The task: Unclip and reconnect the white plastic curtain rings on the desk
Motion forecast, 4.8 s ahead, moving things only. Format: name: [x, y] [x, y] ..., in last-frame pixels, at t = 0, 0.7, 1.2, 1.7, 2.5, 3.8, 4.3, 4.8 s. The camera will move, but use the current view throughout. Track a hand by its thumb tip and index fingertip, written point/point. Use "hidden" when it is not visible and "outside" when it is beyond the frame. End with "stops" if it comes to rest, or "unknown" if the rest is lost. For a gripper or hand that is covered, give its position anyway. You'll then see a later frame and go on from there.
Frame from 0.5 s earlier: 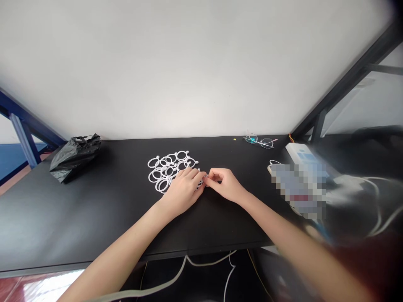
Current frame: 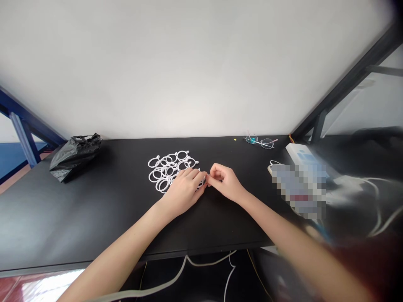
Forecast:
white plastic curtain ring: hidden hidden hidden hidden hidden [211, 180] [204, 176] [203, 179]
left hand: [205, 183]/[208, 179] [203, 187]/[204, 185] [203, 187]/[204, 186] [203, 182]/[206, 181] [209, 185]/[212, 165] [207, 177]/[211, 174] [207, 175]/[207, 176] [204, 172]/[206, 175]
right hand: [207, 179]/[214, 181] [208, 174]/[209, 174] [208, 176]/[207, 177] [207, 174]/[207, 174] [204, 173]/[208, 173] [209, 170]/[205, 170] [206, 173]/[208, 168] [206, 178]/[206, 171]

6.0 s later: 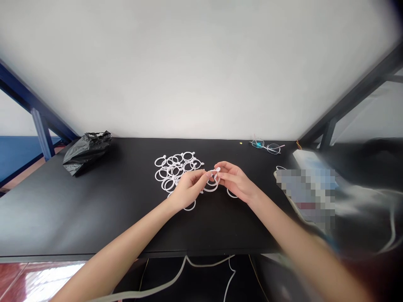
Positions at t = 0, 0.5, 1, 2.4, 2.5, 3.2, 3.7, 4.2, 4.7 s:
white plastic curtain ring: [214, 174] [215, 174] [215, 174] [212, 184] [212, 182] [217, 173] stops
left hand: [212, 173]/[212, 185] [216, 181]/[209, 190] [215, 183]/[212, 190] [212, 192]/[212, 199] [212, 191]/[213, 198] [212, 178]/[214, 185] [212, 174]/[211, 180] stops
right hand: [217, 173]/[215, 168] [218, 171]/[217, 168] [217, 172]/[215, 170] [209, 180]/[209, 183] [209, 178]/[210, 183] [218, 169]/[218, 173] stops

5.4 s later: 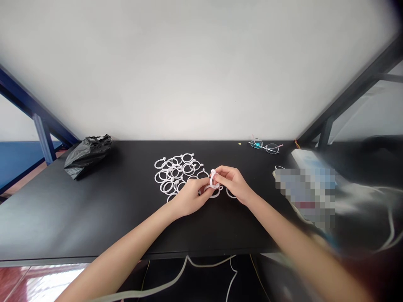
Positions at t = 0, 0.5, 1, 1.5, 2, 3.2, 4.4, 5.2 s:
left hand: [213, 187]/[213, 195] [211, 192]/[209, 199] stops
right hand: [211, 175]/[213, 179] [210, 180]/[211, 182] [211, 183]/[210, 185] [210, 183]/[209, 187] [210, 183]/[209, 187] [209, 184]/[209, 188] [210, 183]/[209, 188] [211, 183]/[211, 190]

